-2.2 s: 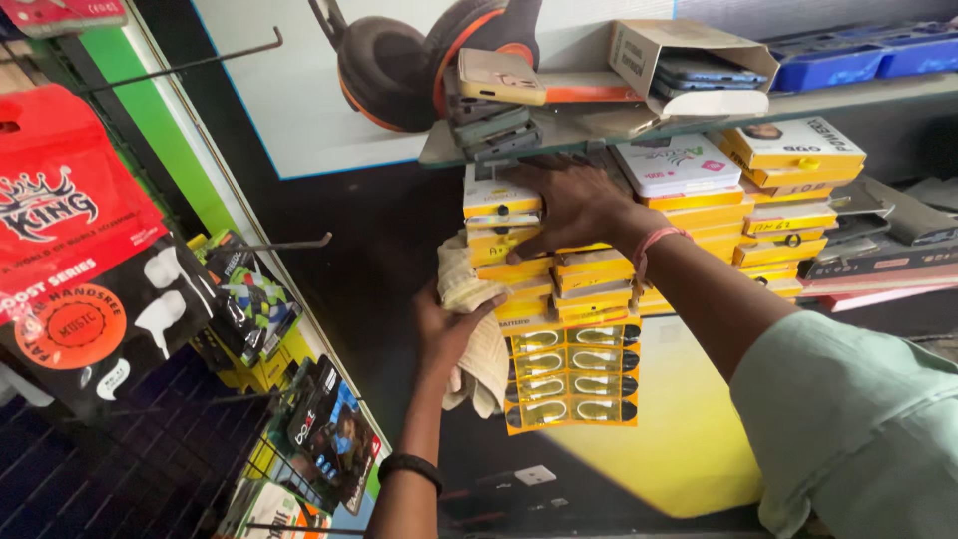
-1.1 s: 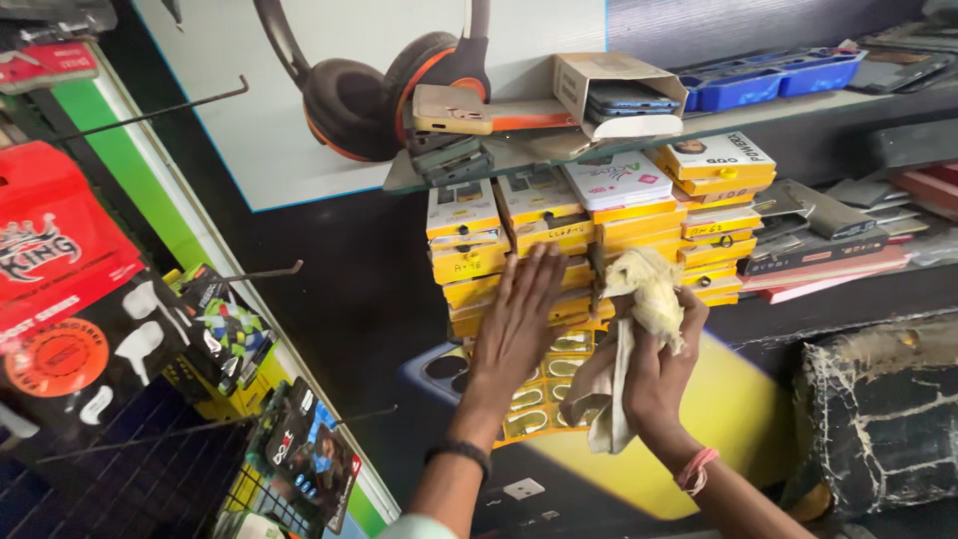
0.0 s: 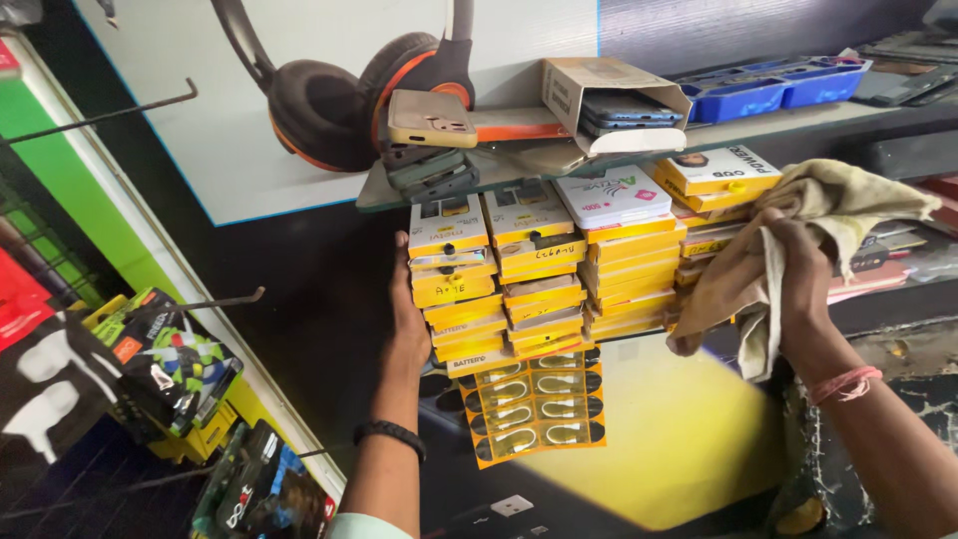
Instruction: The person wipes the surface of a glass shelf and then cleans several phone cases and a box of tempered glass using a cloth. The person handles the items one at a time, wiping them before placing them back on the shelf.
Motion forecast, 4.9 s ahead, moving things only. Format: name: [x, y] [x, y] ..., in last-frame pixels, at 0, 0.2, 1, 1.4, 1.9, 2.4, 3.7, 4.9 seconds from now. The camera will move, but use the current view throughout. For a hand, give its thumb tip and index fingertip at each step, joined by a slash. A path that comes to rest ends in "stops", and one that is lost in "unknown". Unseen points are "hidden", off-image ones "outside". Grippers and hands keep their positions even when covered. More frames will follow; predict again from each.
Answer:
pale yellow and pink cloth: [793, 240] [789, 237] [763, 260] [589, 269] [587, 305] [646, 317] outside outside
left hand: [396, 242]/[436, 237] [402, 240]/[442, 232] [537, 317]/[481, 278] [604, 314]/[570, 241] [553, 289]/[568, 231] [576, 307]/[584, 243] outside outside
right hand: [784, 217]/[762, 219] [761, 221]/[741, 225] [720, 250]/[724, 243] [601, 272]/[611, 216] [597, 319]/[600, 263] [650, 347]/[653, 283] outside outside

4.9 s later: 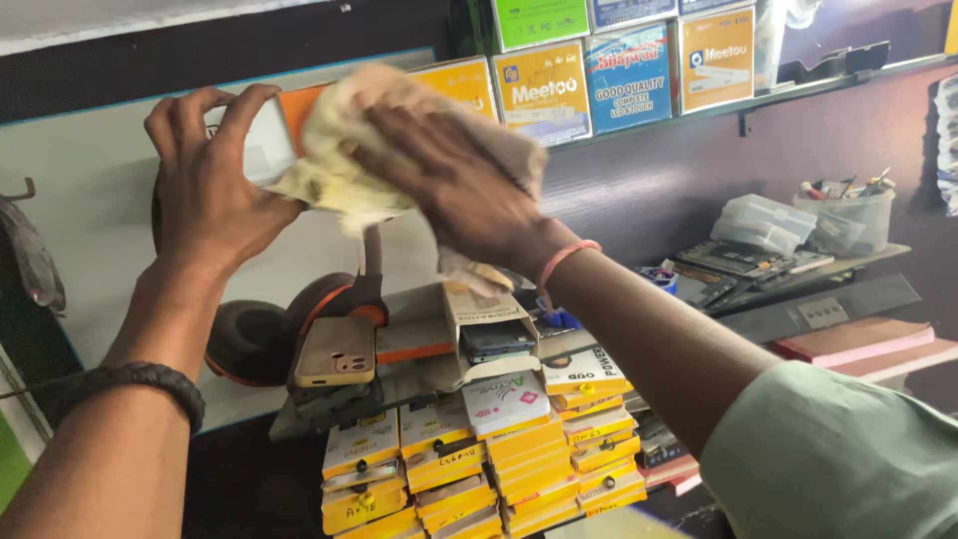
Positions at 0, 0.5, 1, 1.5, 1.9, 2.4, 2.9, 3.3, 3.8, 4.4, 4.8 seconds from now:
pale yellow and pink cloth: [382, 150] [351, 128] [274, 149] [211, 127] [320, 132] [309, 167] [309, 193] [376, 151] [406, 124] [410, 135] [551, 40]
left hand: [295, 201]/[270, 100] [378, 201]/[260, 53] [308, 173]/[189, 72] [211, 163]/[107, 96] [346, 173]/[270, 89] [349, 157]/[220, 64] [233, 135]/[151, 87] [287, 148]/[158, 106] [272, 157]/[143, 93] [434, 141]/[384, 43] [436, 126]/[411, 30]
right hand: [420, 191]/[349, 144] [355, 76]/[334, 15] [375, 197]/[334, 55] [370, 202]/[338, 49] [377, 187]/[357, 69] [347, 249]/[291, 118] [347, 180]/[306, 120] [415, 107]/[414, 20] [442, 67]/[455, 16] [446, 151]/[471, 17] [552, 74]/outside

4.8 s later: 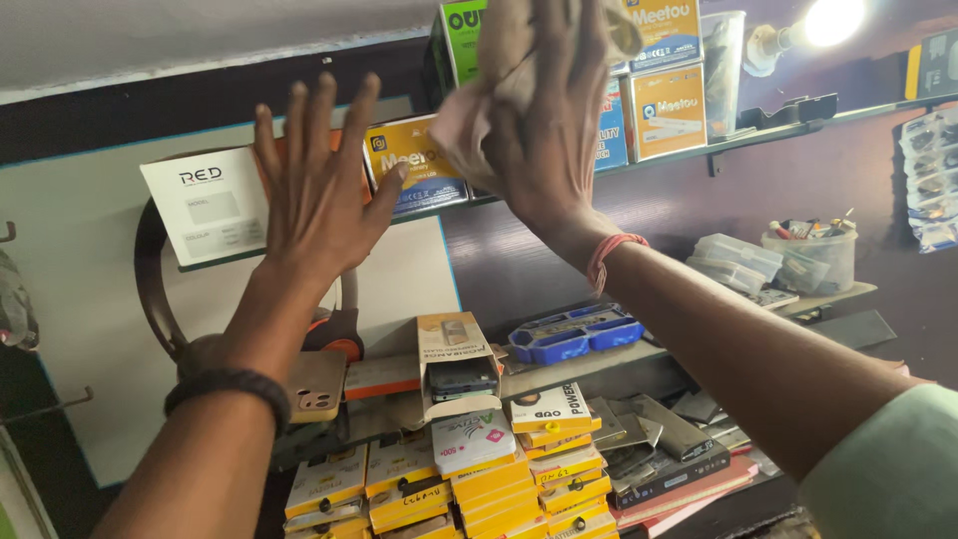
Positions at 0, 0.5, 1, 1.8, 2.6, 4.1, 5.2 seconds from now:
pale yellow and pink cloth: [501, 90] [424, 158] [476, 127] [543, 119] [545, 94] [545, 70] [577, 118]
left hand: [399, 168]/[368, 81] [377, 189]/[369, 131] [396, 177]/[381, 114] [400, 174]/[382, 110] [476, 176]/[476, 108] [481, 181]/[485, 112] [482, 178]/[490, 107]
right hand: [507, 120]/[543, 8] [440, 256]/[377, 176] [461, 232]/[430, 136] [506, 192]/[523, 90] [532, 178]/[515, 71] [530, 158]/[512, 62] [545, 213]/[545, 124]

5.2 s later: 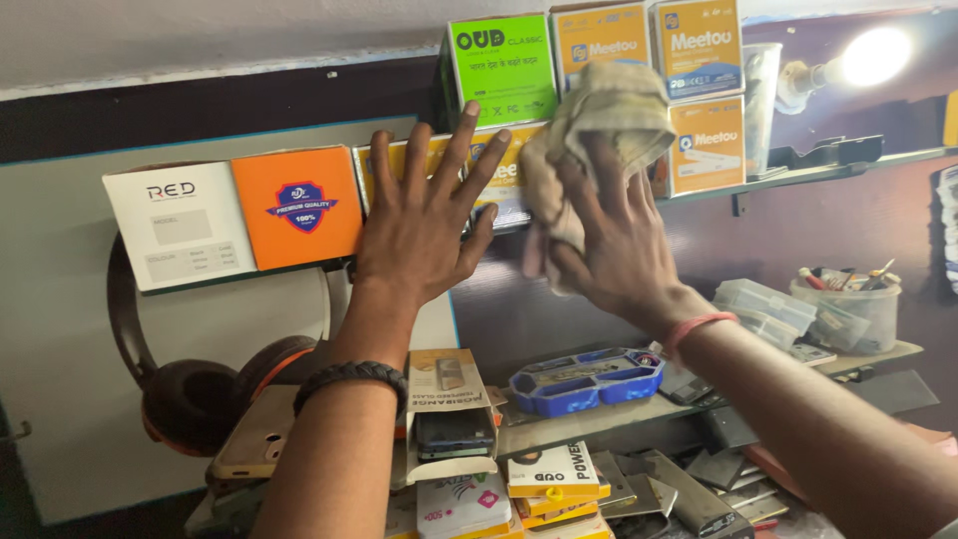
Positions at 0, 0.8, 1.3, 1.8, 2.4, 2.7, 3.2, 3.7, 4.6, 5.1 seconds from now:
pale yellow and pink cloth: [599, 150] [645, 155] [624, 165] [589, 204] [523, 308] [476, 402] [463, 390] [469, 402] stops
left hand: [491, 209]/[504, 133] [492, 211]/[500, 130] [494, 210]/[502, 132] [494, 209]/[508, 131] [528, 449]/[425, 381] [512, 445]/[393, 383] [505, 433]/[400, 388] [514, 444]/[416, 389] [511, 448]/[427, 391] [510, 445]/[419, 385]
right hand: [558, 250]/[563, 155] [584, 218]/[628, 140] [563, 263]/[587, 172] [562, 315]/[553, 224] [512, 337]/[507, 274] [455, 382]/[435, 338] [425, 366]/[421, 334] [421, 371]/[436, 291] [437, 378]/[441, 339] [424, 379]/[432, 341]

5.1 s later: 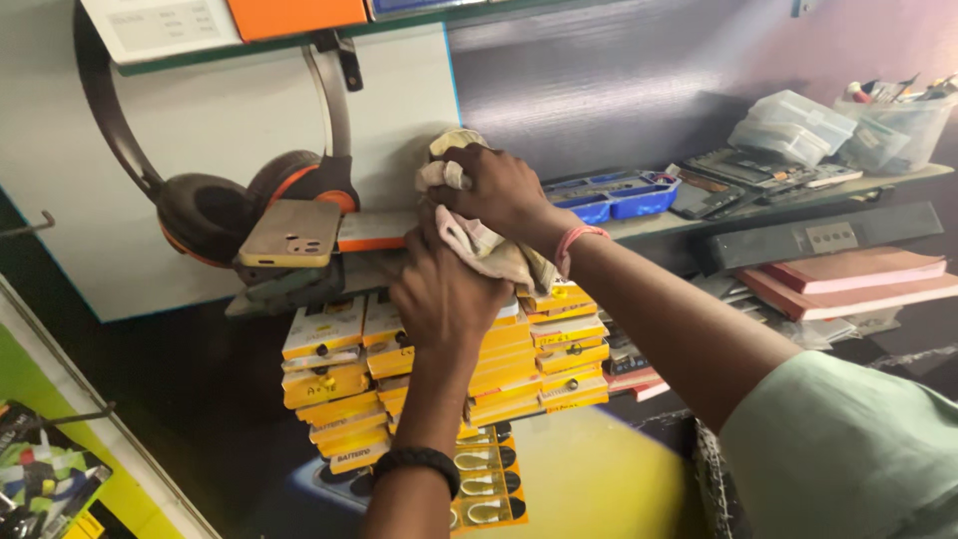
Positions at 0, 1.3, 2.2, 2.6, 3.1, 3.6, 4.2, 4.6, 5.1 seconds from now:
pale yellow and pink cloth: [476, 232] [461, 183] [431, 171] [425, 190] [385, 144] [346, 167] [392, 203] [376, 203] [372, 209]
stack of phone cases with tan one on top: [292, 249] [292, 249] [292, 249] [292, 249] hidden hidden [315, 243] [310, 235] [226, 221]
left hand: [518, 263]/[426, 201] [516, 231]/[418, 150] [420, 172]/[409, 162] [418, 240]/[410, 219] [329, 156]/[334, 105] [296, 139]/[297, 98] [310, 234]/[279, 252] [315, 219]/[308, 242] [217, 215]/[230, 228]
right hand: [431, 198]/[439, 163] [450, 68]/[429, 125] [462, 295]/[446, 220] [484, 275]/[482, 230] [484, 280]/[473, 231] [433, 285]/[450, 107] [416, 226]/[420, 181] [370, 253]/[393, 213] [384, 255]/[384, 165]

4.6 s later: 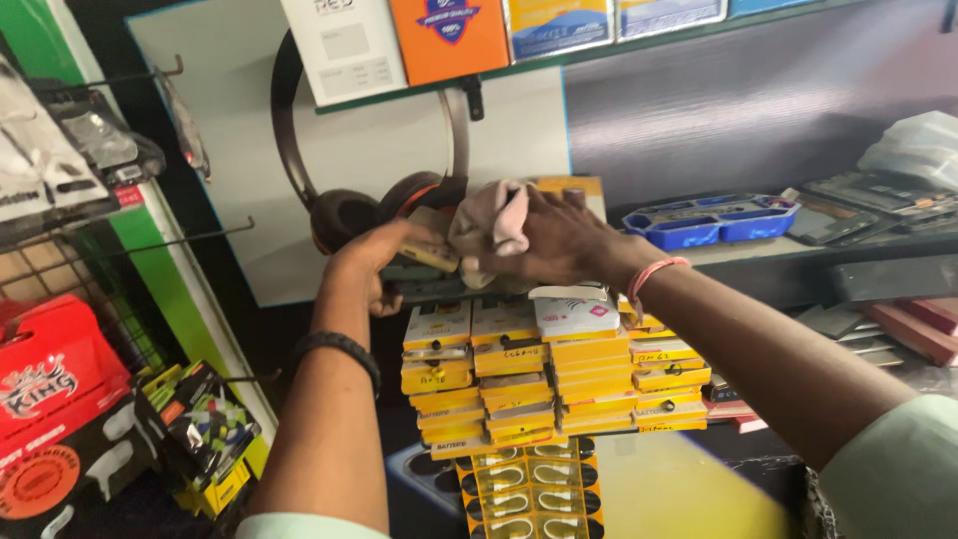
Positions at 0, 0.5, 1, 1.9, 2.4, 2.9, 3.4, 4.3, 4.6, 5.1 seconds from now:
pale yellow and pink cloth: [491, 225] [485, 229] [478, 225] [504, 171] [611, 152] [653, 262] [648, 249] [453, 267] [566, 284] outside
stack of phone cases with tan one on top: [425, 250] [360, 236] [358, 240] [490, 321] [477, 276] [433, 247] [418, 229] [404, 168] [459, 285] [536, 487]
white and yellow tempered glass box: [572, 202] [586, 213] [594, 234] [594, 222] [610, 246] [561, 234] [525, 233] [575, 226] stops
left hand: [433, 236]/[423, 257] [360, 230]/[363, 242] [373, 243]/[351, 267] [515, 329]/[521, 308] [491, 258]/[519, 259] [439, 222]/[475, 223] [418, 209]/[465, 218] [450, 267]/[399, 214] [483, 329]/[443, 277] [477, 459]/[531, 405]
right hand: [486, 268]/[503, 233] [493, 271]/[497, 191] [503, 234]/[490, 171] [518, 199]/[516, 180] [605, 102]/[605, 83] [602, 275]/[572, 203] [551, 253]/[562, 210] [442, 248]/[440, 151] [518, 138]/[523, 98] [548, 399]/[510, 387]

